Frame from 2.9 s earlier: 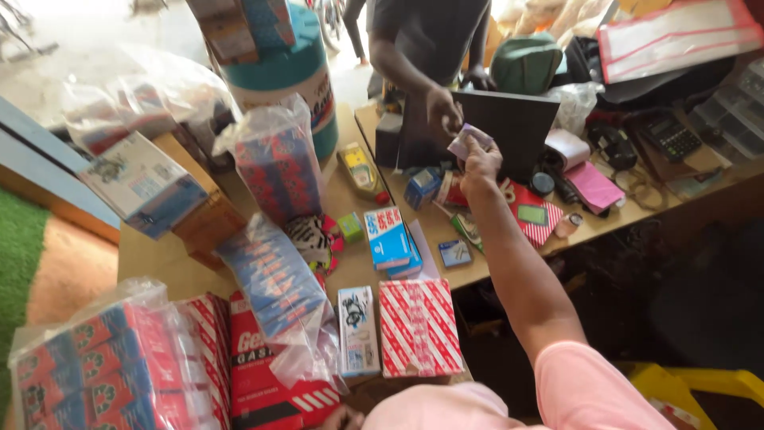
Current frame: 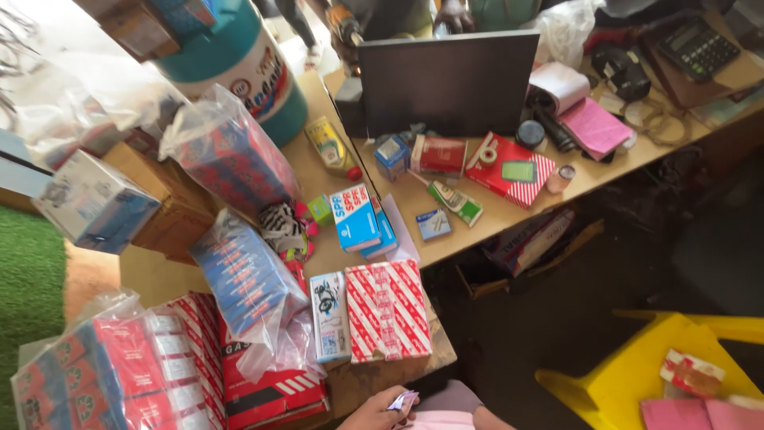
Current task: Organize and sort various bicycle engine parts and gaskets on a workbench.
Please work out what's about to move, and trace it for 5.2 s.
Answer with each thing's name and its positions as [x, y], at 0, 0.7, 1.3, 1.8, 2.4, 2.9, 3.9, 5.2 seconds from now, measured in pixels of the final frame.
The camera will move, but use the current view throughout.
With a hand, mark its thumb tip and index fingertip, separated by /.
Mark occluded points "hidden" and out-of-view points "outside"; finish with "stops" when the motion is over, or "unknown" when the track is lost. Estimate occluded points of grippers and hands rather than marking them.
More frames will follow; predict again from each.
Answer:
purple banknote: [403, 401] outside outside outside [353, 369] [348, 354] [338, 323] [337, 342]
folded wad of banknotes: hidden hidden hidden hidden [448, 356] [362, 328] [353, 331] [353, 326]
left hand: [411, 407]/[414, 406] outside/[427, 427] outside/[442, 429] outside [362, 376]/[369, 343] [353, 325]/[370, 304] [339, 313]/[353, 305] [330, 317]/[351, 305]
right hand: outside/[423, 429] [424, 422]/[432, 423] outside outside [448, 348]/[441, 327] [364, 338]/[359, 307] [358, 325]/[347, 311] [367, 318]/[357, 307]

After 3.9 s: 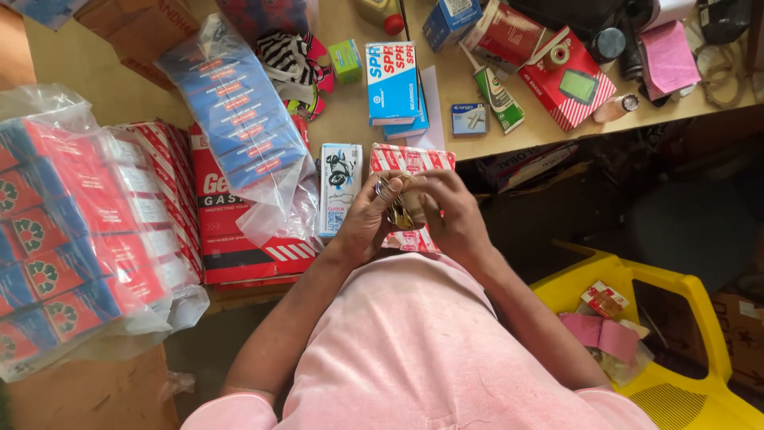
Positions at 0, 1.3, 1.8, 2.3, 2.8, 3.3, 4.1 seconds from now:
purple banknote: [384, 195] [382, 216] [379, 220] [386, 210] [381, 210] [374, 203] [384, 211]
folded wad of banknotes: [407, 208] [407, 203] [405, 203] [406, 207] [399, 200] [391, 204] [377, 225]
brown banknote: hidden hidden hidden hidden hidden [407, 192] [432, 178]
left hand: [393, 183]/[405, 178] [383, 186]/[405, 177] [384, 183]/[407, 176] [398, 191]/[409, 182] [393, 187]/[397, 178] [392, 188]/[387, 179] [376, 180]/[386, 185]
right hand: [419, 203]/[412, 184] [427, 198]/[417, 181] [419, 206]/[414, 183] [414, 212]/[413, 186] [412, 200]/[418, 186] [423, 179]/[426, 180] [450, 163]/[447, 169]

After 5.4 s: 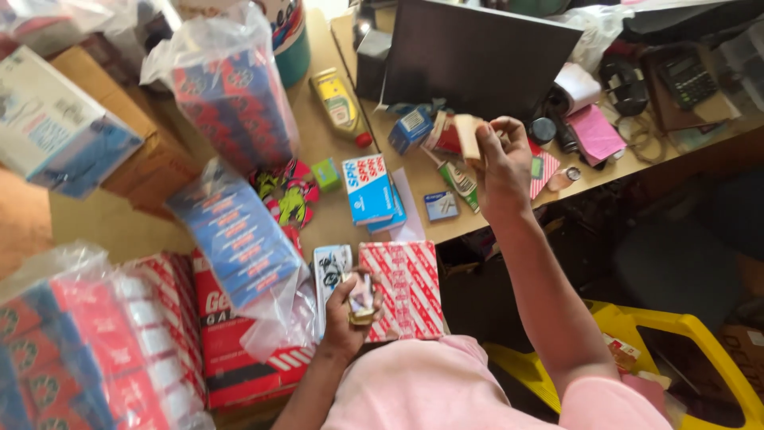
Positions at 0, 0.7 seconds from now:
brown banknote: [469, 137] [417, 44]
right hand: [486, 126]/[493, 122] [436, 33]/[444, 33]

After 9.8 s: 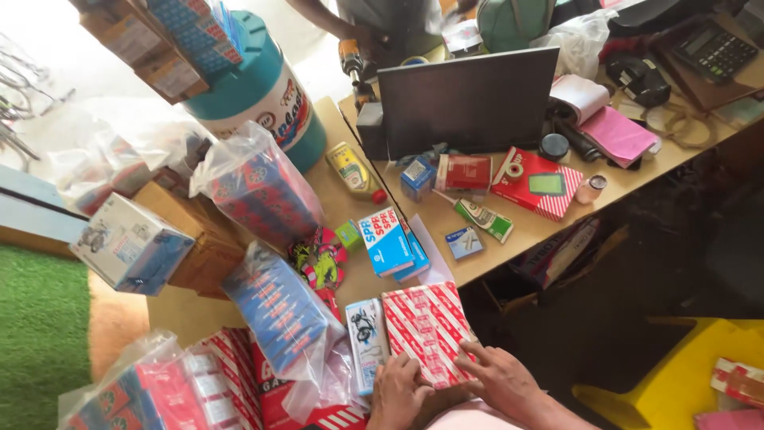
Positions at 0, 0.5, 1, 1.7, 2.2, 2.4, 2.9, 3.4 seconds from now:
right hand: [466, 388]/[458, 364] [453, 397]/[453, 362] [457, 398]/[459, 364] [458, 395]/[454, 360] [440, 398]/[443, 371] [438, 396]/[443, 373] stops

